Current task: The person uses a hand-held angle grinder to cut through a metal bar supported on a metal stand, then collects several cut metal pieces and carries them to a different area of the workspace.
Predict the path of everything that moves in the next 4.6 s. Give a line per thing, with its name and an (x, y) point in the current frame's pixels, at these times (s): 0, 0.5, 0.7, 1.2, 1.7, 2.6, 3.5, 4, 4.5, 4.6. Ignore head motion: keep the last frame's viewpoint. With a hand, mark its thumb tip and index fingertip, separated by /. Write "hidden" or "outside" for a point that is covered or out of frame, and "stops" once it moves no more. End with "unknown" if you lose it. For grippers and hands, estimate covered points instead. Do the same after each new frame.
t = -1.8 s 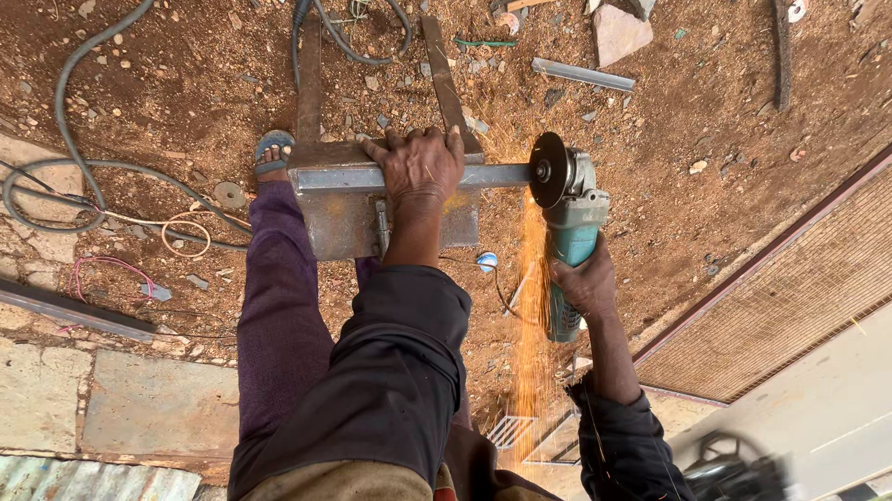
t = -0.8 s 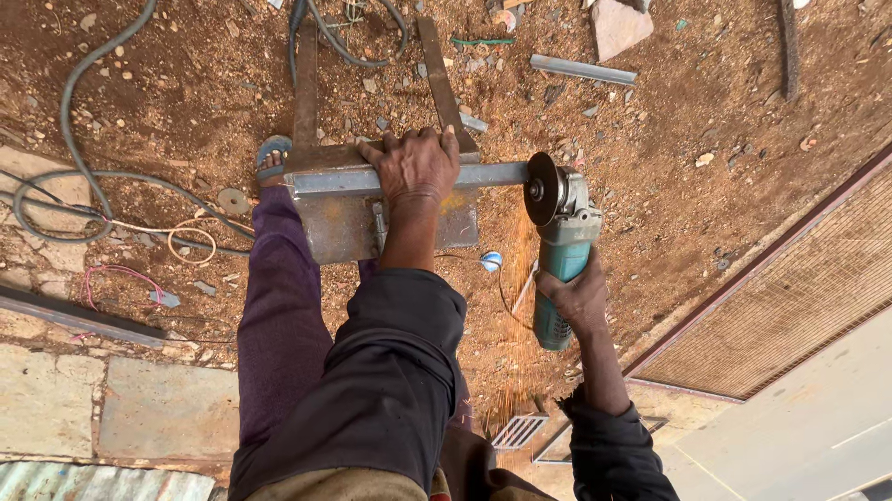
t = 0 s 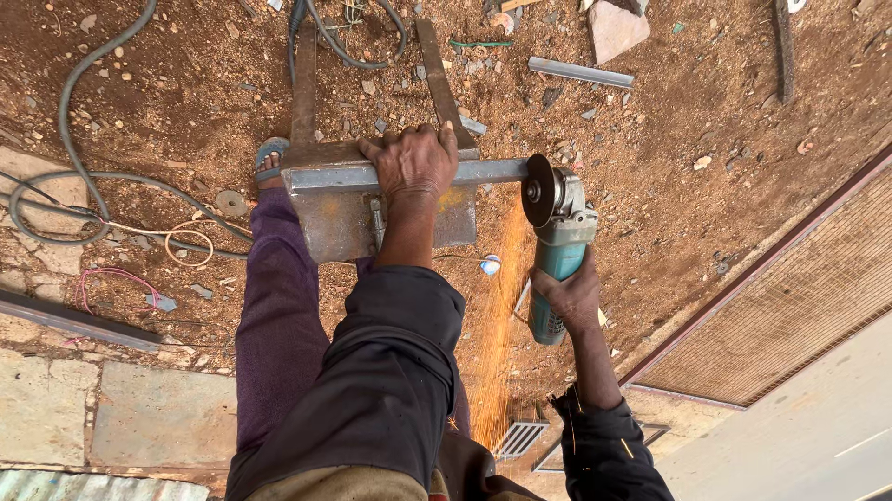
teal angle grinder: (560, 246) (560, 246) (560, 244) (559, 245) (549, 260) (569, 238) (572, 235) (563, 254) (549, 307) (543, 315)
right hand: (535, 273)/(570, 248) (534, 273)/(575, 243) (534, 270)/(573, 243) (533, 270)/(572, 242) (531, 283)/(558, 257) (550, 266)/(575, 237) (552, 262)/(583, 234) (541, 278)/(567, 256) (534, 324)/(538, 305) (531, 333)/(516, 318)

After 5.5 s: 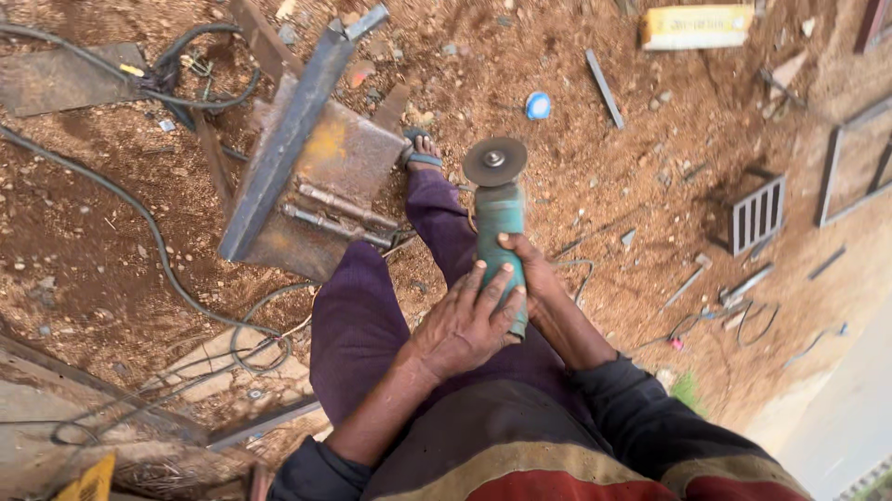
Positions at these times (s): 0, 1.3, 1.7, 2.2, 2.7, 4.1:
teal angle grinder: (499, 237) (509, 253) (569, 257) (640, 259) (680, 225) (571, 136)
grey metal angle bar: (286, 143) (290, 145) (265, 159) (233, 170) (181, 139) outside
left hand: (515, 340)/(518, 294) (320, 158)/(247, 124) (298, 157)/(253, 136) (278, 156)/(220, 140) (215, 117)/(201, 134) outside
right hand: (504, 238)/(484, 242) (494, 276)/(499, 259) (554, 274)/(554, 264) (625, 274)/(624, 265) (665, 229)/(663, 228) (557, 137)/(561, 146)

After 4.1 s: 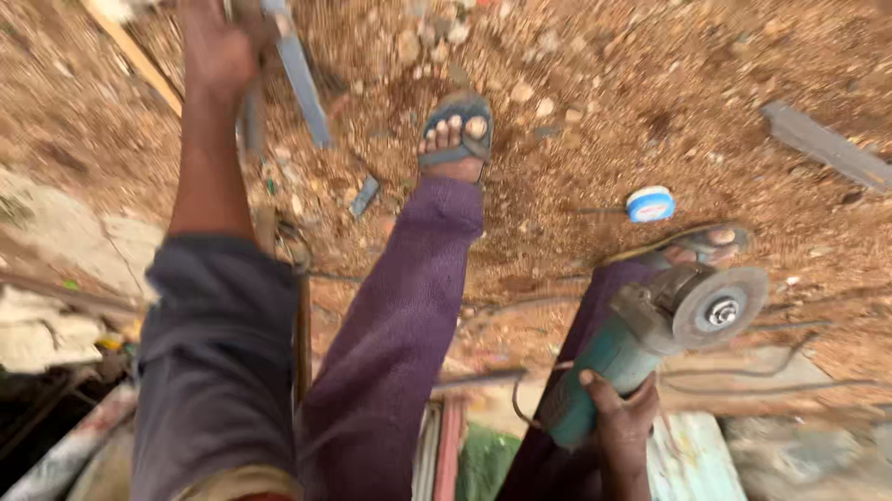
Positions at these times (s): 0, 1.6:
teal angle grinder: (634, 348) (727, 381)
right hand: (589, 372)/(619, 353) (706, 408)/(697, 379)

